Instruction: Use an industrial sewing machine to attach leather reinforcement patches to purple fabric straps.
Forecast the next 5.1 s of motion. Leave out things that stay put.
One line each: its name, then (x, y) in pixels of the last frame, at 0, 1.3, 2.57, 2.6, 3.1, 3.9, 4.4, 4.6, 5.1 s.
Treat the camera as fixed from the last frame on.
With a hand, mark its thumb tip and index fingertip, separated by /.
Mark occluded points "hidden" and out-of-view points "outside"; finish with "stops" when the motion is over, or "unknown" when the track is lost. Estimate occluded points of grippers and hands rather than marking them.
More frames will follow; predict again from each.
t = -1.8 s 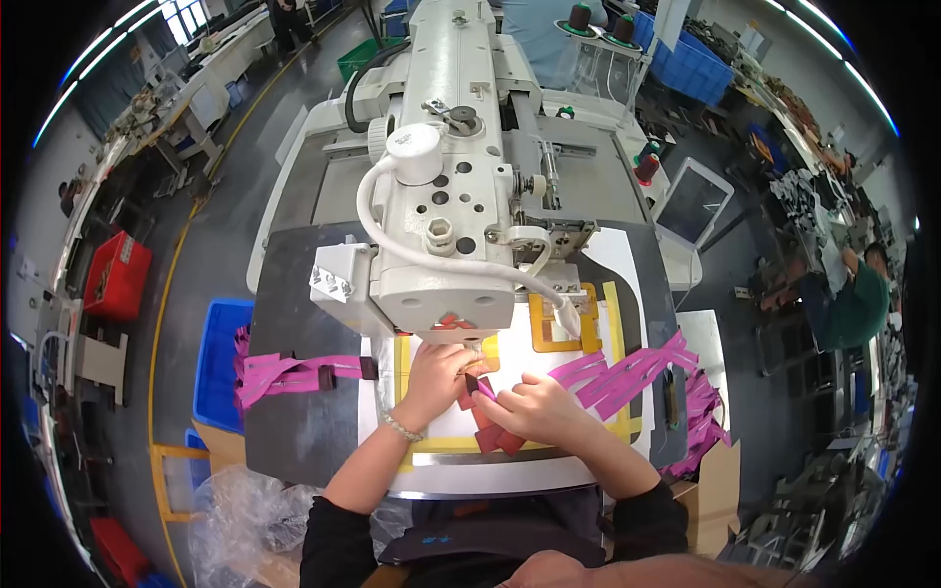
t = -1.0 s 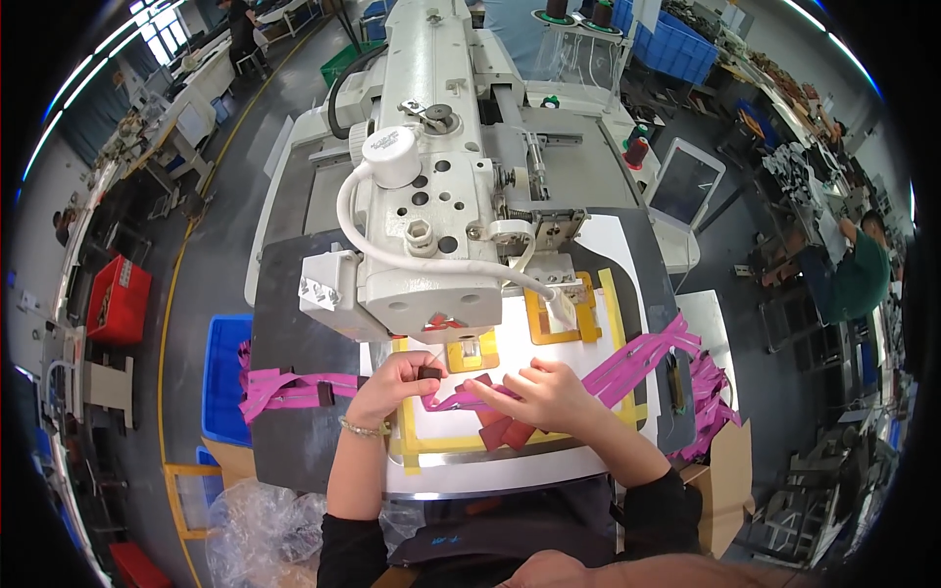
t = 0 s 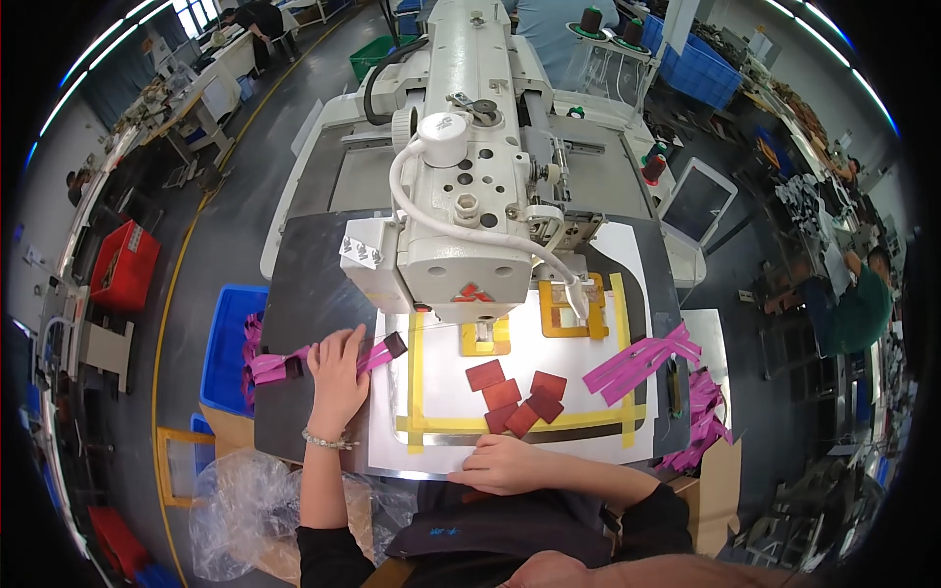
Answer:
purple zipper strap with dark leather end: (363, 363) (322, 365) stops
red-brown leather patch: (485, 375) (490, 374) (502, 363) (502, 363) (496, 374) (487, 360) stops
purple zipper strap: (625, 362) (610, 371) (592, 376) stops
purple zipper strap: (640, 370) (624, 382) (593, 389) stops
left hand: (364, 378)/(361, 332) (487, 395)/(486, 361) (509, 391)/(501, 374) (508, 393)/(501, 375) (489, 399)/(497, 384) (487, 372)/(478, 371) (484, 368)/(475, 369) stops
right hand: (471, 487)/(453, 479) (586, 387)/(606, 349) (512, 350)/(509, 345) (510, 349)/(508, 344) (504, 362)/(509, 363) (499, 376)/(495, 355) (489, 382)/(489, 357) (492, 378)/(491, 355) (492, 372)/(493, 357)

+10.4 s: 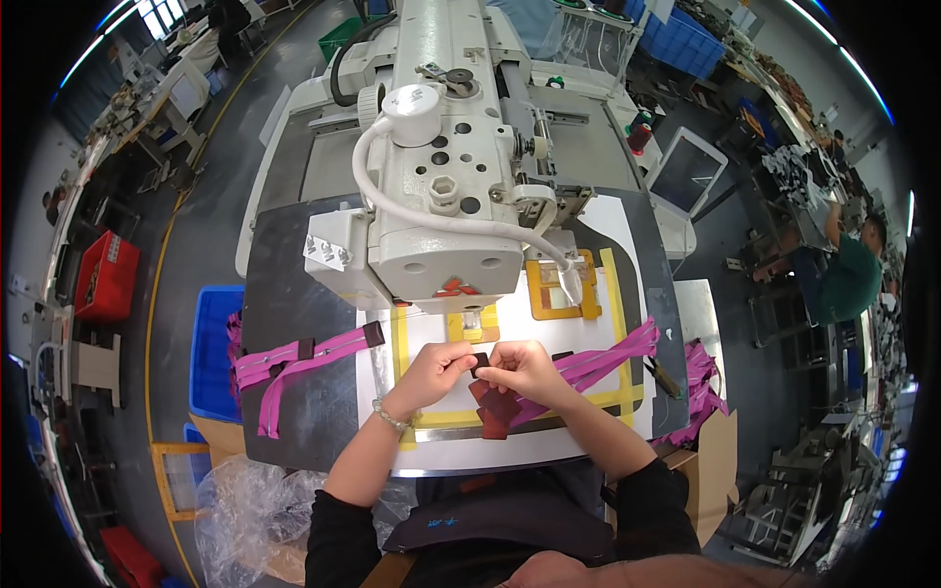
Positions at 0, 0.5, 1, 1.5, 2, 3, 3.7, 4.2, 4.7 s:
red-brown leather patch: (481, 362) (479, 332) (472, 319) (474, 314) (474, 318) stops
purple zipper strap: (582, 357) (582, 357) (582, 357) (582, 357) (582, 357) (582, 357) (559, 367) (555, 366) (563, 306)
left hand: (474, 359)/(466, 367) (453, 340)/(450, 337) (463, 348)/(465, 324) (461, 345)/(466, 324) (461, 347)/(464, 322) (456, 355)/(460, 329) (499, 407)/(511, 382) (494, 404)/(505, 387) (495, 402)/(498, 385)
right hand: (480, 372)/(492, 377) (483, 332)/(496, 343) (473, 314)/(482, 324) (478, 317)/(491, 327) (510, 335)/(487, 323) (511, 338)/(490, 322) (566, 373)/(570, 362) (563, 365)/(565, 357) (563, 299)/(564, 301)

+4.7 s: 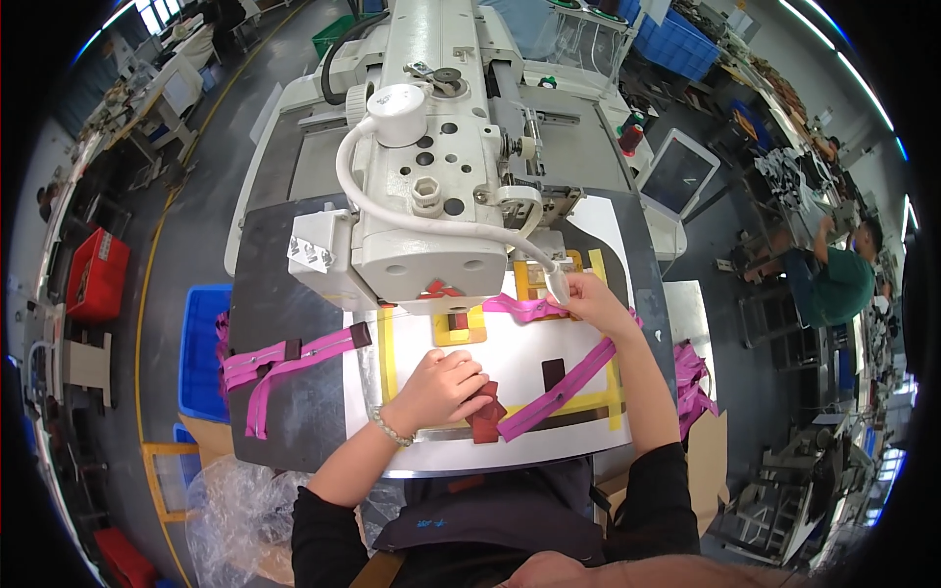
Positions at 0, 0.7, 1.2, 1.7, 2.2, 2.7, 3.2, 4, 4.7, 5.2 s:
purple zipper strap: (550, 307) (543, 311) (535, 307) (546, 308) (555, 306) (556, 307) (600, 296) (592, 300) (597, 291) (601, 298)
left hand: (483, 403)/(486, 386) (486, 389)/(480, 359) (487, 386)/(477, 351) (492, 383)/(482, 334) (484, 389)/(481, 348) (495, 401)/(491, 363) (491, 409)/(483, 358) (492, 419)/(489, 380) (485, 408)/(486, 386) (493, 407)/(474, 398)
right hand: (551, 299)/(552, 302) (534, 302)/(538, 303) (526, 300)/(527, 302) (579, 300)/(584, 277) (489, 279)/(492, 263) (514, 325)/(496, 313) (517, 334)/(497, 321) (516, 342)/(496, 322) (516, 331)/(500, 320) (513, 334)/(496, 321)

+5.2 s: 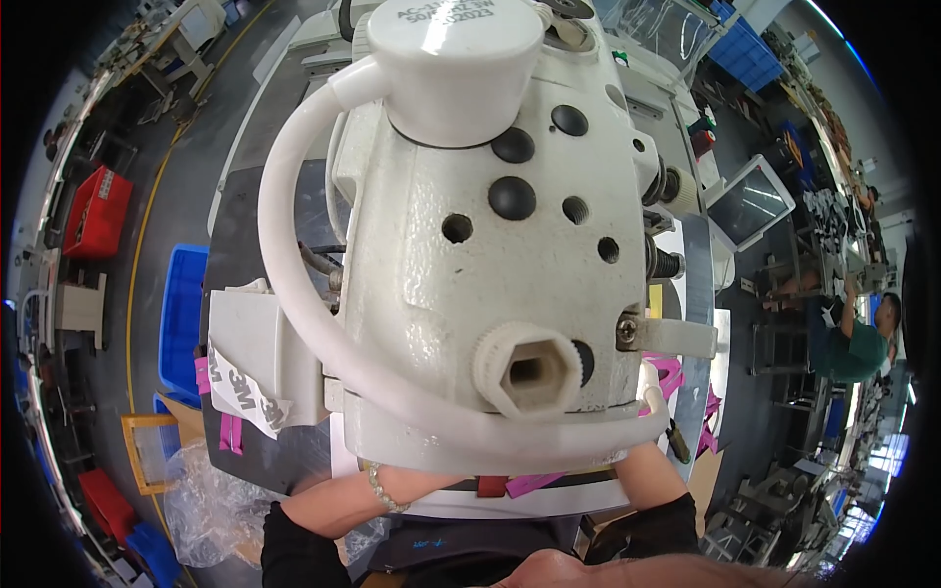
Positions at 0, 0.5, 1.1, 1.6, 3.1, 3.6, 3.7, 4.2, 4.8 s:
purple zipper strap: (662, 363) (662, 352) (634, 370) (620, 368) (593, 354) stops
left hand: (505, 452)/(484, 437) (488, 427)/(495, 408) (482, 412)/(485, 394) (465, 384)/(471, 365) (463, 379)/(467, 350) (461, 377)/(473, 349) stops
right hand: (544, 373)/(528, 357) (546, 388)/(537, 366) (521, 388)/(515, 373) (524, 385)/(513, 369) (500, 380)/(495, 355) stops

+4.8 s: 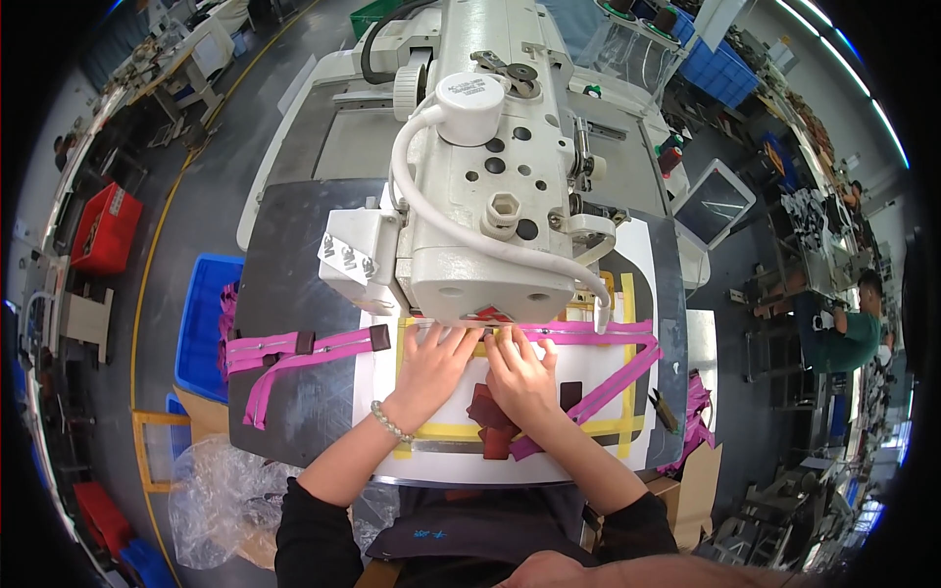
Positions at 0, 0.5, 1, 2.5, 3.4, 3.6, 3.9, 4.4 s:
purple zipper strap with dark leather end: (298, 360) (298, 360) (298, 360) (298, 360) (316, 353) (320, 354) (329, 359) (323, 361)
purple zipper strap: (575, 332) (576, 328) (575, 329) (582, 310) (577, 330) (579, 331) (592, 333) (594, 332)
left hand: (468, 353)/(478, 328) (465, 349)/(477, 327) (465, 352)/(475, 326) (455, 315)/(463, 282) (470, 359)/(455, 301) (471, 354)/(459, 309) (451, 332)/(440, 331) (439, 328)/(435, 315)
right hand: (499, 363)/(494, 337) (498, 360)/(494, 332) (497, 359)/(491, 332) (504, 345)/(506, 333) (506, 360)/(509, 353) (512, 357)/(513, 352) (515, 302)/(518, 283) (529, 325)/(527, 299)

